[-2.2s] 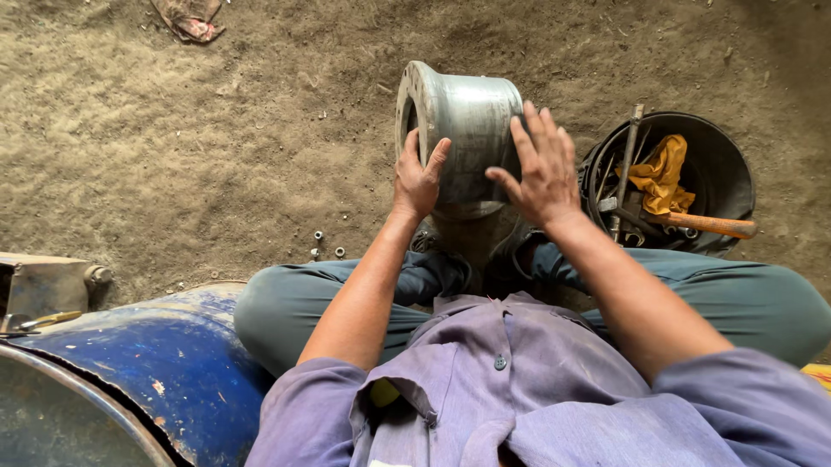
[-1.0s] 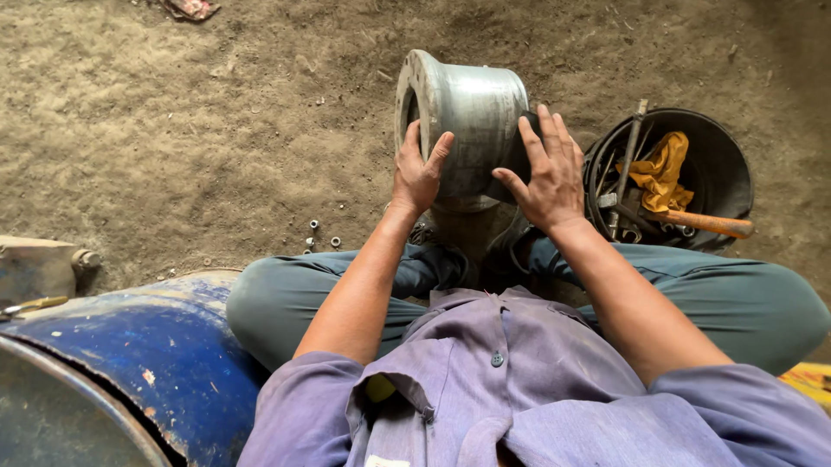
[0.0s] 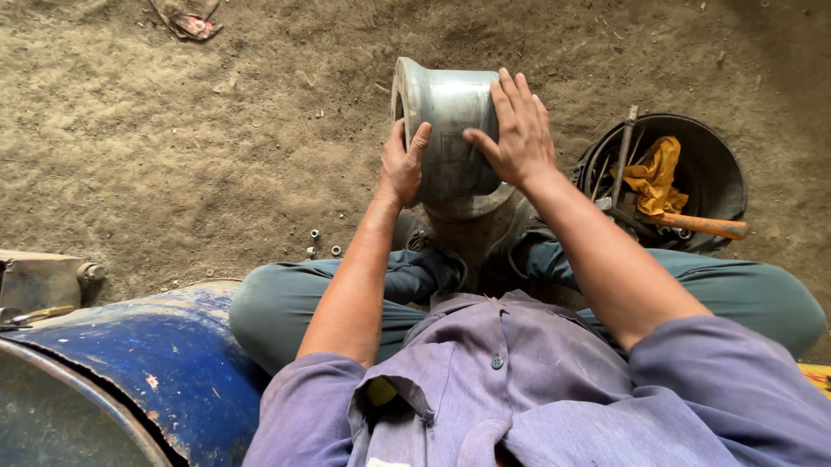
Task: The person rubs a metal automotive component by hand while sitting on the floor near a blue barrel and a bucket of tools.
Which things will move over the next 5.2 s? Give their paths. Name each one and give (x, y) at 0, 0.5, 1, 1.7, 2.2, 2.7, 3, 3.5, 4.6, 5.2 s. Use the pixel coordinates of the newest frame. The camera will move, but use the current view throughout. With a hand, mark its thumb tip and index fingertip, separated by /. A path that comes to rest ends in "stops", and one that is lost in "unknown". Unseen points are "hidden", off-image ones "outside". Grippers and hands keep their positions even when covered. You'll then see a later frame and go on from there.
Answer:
right hand: (463, 132)/(499, 78) (468, 153)/(504, 97) (481, 163)/(501, 115) (488, 163)/(513, 118) (483, 116)/(507, 78) (482, 118)/(509, 77) (490, 161)/(523, 110) (480, 100)/(497, 70) (482, 154)/(508, 106) (479, 179)/(508, 125)

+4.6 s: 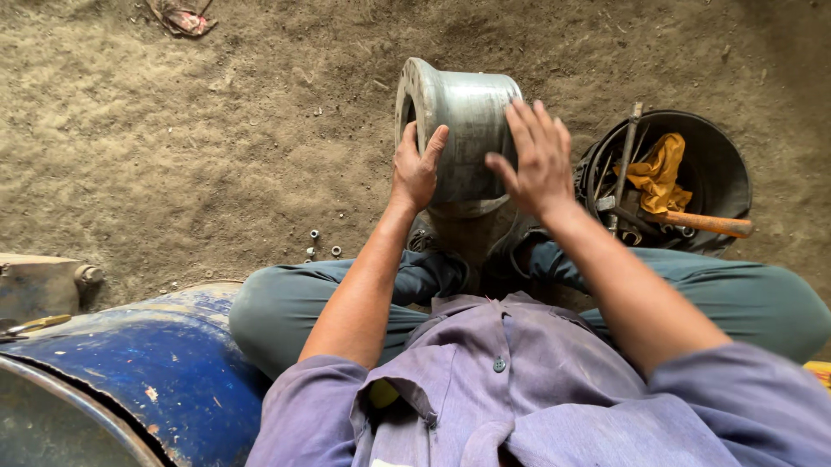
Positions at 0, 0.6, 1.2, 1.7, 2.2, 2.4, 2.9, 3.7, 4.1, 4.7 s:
right hand: (485, 158)/(512, 108) (482, 183)/(512, 128) (490, 182)/(517, 126) (481, 138)/(513, 86) (478, 107)/(504, 69) (476, 152)/(510, 97) (475, 101)/(499, 67) (474, 109)/(500, 69) (477, 149)/(509, 94) (485, 183)/(514, 125)

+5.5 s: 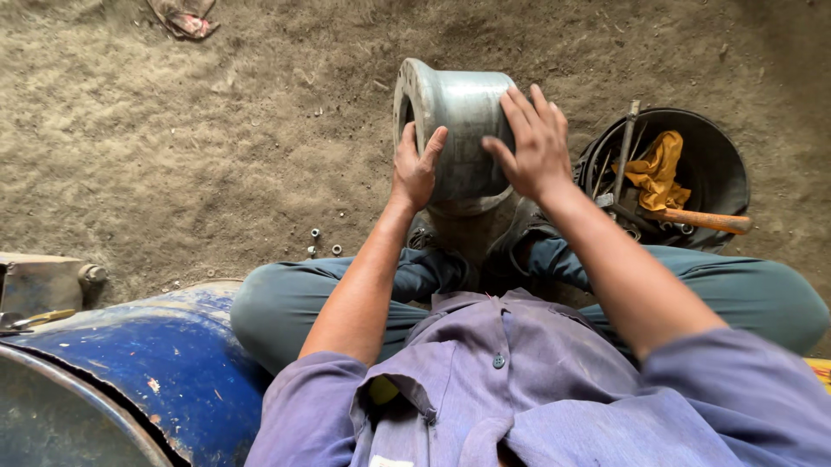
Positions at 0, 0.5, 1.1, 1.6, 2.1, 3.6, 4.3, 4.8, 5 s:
left hand: (443, 131)/(433, 127) (443, 132)/(430, 125) (443, 133)/(432, 127) (443, 136)/(432, 130) (442, 135)/(431, 126) (444, 132)/(418, 119) (446, 134)/(427, 124) stops
right hand: (485, 140)/(507, 94) (476, 194)/(500, 138) (475, 167)/(487, 121) (464, 118)/(479, 76) (473, 93)/(485, 65) (466, 93)/(475, 64) (472, 100)/(487, 68) (476, 120)/(495, 78) (469, 91)/(482, 61)

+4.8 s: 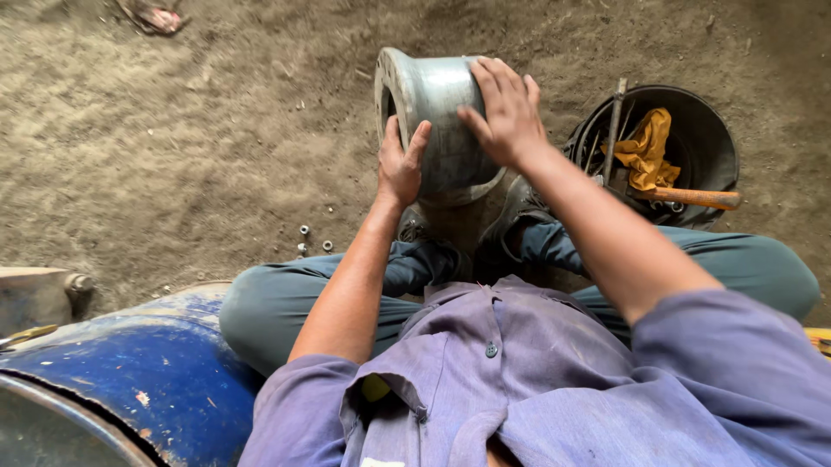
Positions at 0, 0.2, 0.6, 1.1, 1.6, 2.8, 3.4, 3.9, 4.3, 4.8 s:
left hand: (426, 126)/(416, 117) (426, 127)/(411, 119) (428, 124)/(416, 117) (426, 128)/(415, 118) (428, 127)/(414, 116) (444, 158)/(401, 122) (441, 145)/(404, 115) stops
right hand: (459, 109)/(477, 64) (450, 79)/(463, 47) (455, 160)/(485, 99) (456, 149)/(475, 91) (448, 100)/(464, 54) (457, 117)/(475, 64) (453, 167)/(481, 106) (460, 170)/(477, 111) (449, 111)/(467, 60) (458, 135)/(477, 85)

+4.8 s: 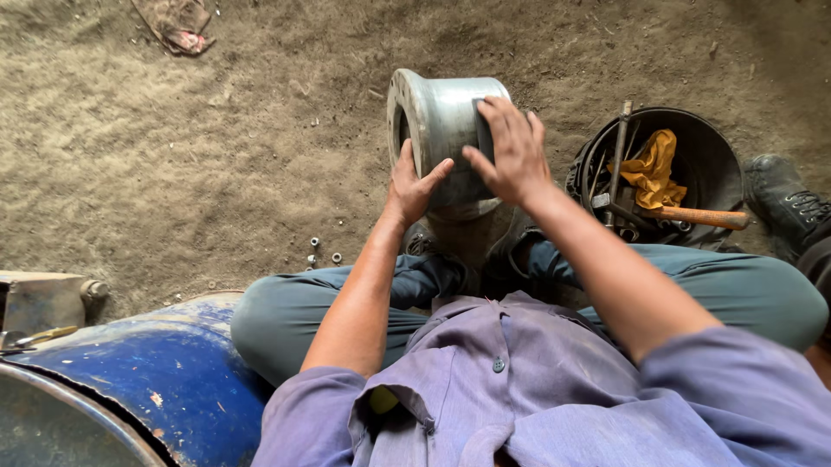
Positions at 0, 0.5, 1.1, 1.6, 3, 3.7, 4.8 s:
small dark sandpaper piece: (483, 122) (490, 137) (493, 126) hidden hidden (493, 111) (501, 129)
right hand: (466, 152)/(485, 105) (496, 164)/(488, 124) (495, 151)/(493, 111) (473, 108)/(489, 73) (470, 138)/(500, 83) (469, 133)/(495, 82) (472, 152)/(504, 96)

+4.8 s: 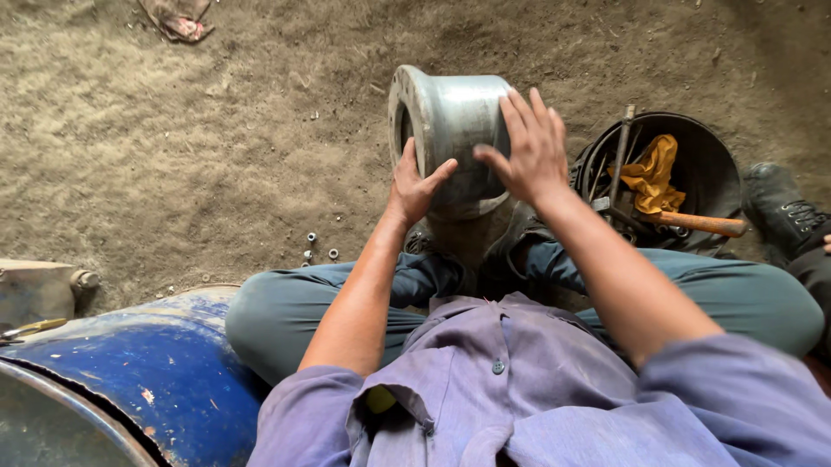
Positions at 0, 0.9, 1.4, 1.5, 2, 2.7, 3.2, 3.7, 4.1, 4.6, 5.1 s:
small dark sandpaper piece: (504, 130) (506, 111) (503, 105) (506, 106) (519, 109) (511, 121) hidden hidden hidden hidden hidden
right hand: (473, 153)/(508, 96) (475, 123)/(503, 79) (474, 119)/(507, 76) (474, 109)/(503, 70) (483, 134)/(510, 91) (477, 141)/(513, 91) (466, 199)/(502, 134) (469, 90)/(475, 67) (475, 171)/(483, 125) (468, 162)/(466, 123) (446, 104)/(438, 76)

